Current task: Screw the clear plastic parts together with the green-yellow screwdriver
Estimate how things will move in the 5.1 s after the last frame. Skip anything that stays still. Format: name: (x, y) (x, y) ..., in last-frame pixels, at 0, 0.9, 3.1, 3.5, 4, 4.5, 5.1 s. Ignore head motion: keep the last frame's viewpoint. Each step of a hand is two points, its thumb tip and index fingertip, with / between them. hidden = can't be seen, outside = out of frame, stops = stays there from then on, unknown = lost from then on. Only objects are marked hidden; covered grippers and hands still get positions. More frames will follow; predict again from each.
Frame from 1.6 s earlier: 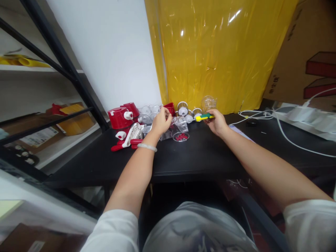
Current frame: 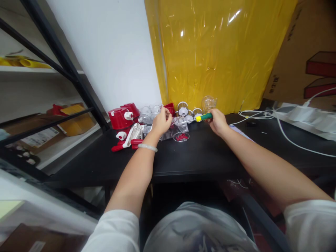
left hand: (170, 116)/(170, 114) (170, 115)/(170, 114) (173, 113)/(170, 123) stops

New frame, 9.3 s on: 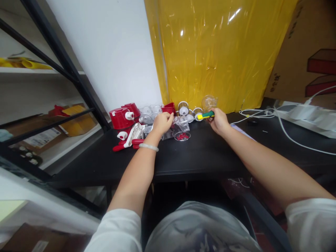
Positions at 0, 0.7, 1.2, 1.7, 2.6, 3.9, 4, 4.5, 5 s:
left hand: (173, 113)/(172, 123) (173, 114)/(172, 123) (173, 113)/(172, 123) (173, 113)/(172, 123) (173, 113)/(172, 123) (176, 113)/(173, 123) (177, 113)/(174, 122) (181, 119)/(176, 126) (185, 124)/(175, 122)

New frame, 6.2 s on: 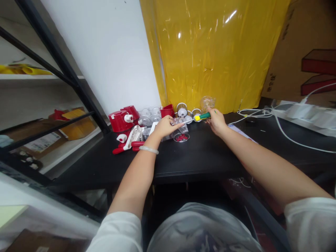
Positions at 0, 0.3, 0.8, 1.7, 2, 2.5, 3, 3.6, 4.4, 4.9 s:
green-yellow screwdriver: (200, 118) (200, 118) (200, 118) (200, 118) (200, 118) (200, 118) (199, 119) (200, 119) (201, 118) (207, 114)
left hand: (183, 124)/(174, 125) (179, 119)/(174, 129) stops
right hand: (206, 106)/(210, 113) (208, 109)/(210, 112) (206, 105)/(209, 113) (208, 107)/(209, 112) (207, 106)/(209, 113) (209, 105)/(209, 113) (207, 111)/(209, 112) (206, 110)/(209, 114) (207, 109)/(209, 113) (217, 104)/(219, 110)

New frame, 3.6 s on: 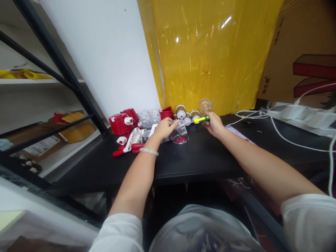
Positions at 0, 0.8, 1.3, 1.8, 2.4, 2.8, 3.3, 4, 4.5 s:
green-yellow screwdriver: (199, 120) (200, 119) (206, 116) (206, 115) (205, 114) (203, 115) stops
clear plastic housing: (180, 132) (180, 131) (181, 131) (182, 124) (181, 121) (181, 121) (182, 121) (181, 122) (181, 126)
left hand: (179, 121)/(175, 130) (179, 121)/(175, 130) (178, 120)/(176, 128) (180, 122)/(178, 123) (184, 130)/(178, 120) (184, 130)/(180, 119) (185, 130)/(181, 120) (185, 130)/(180, 122) (186, 131)/(180, 123)
right hand: (205, 112)/(208, 115) (206, 111)/(208, 114) (216, 106)/(218, 112) unknown

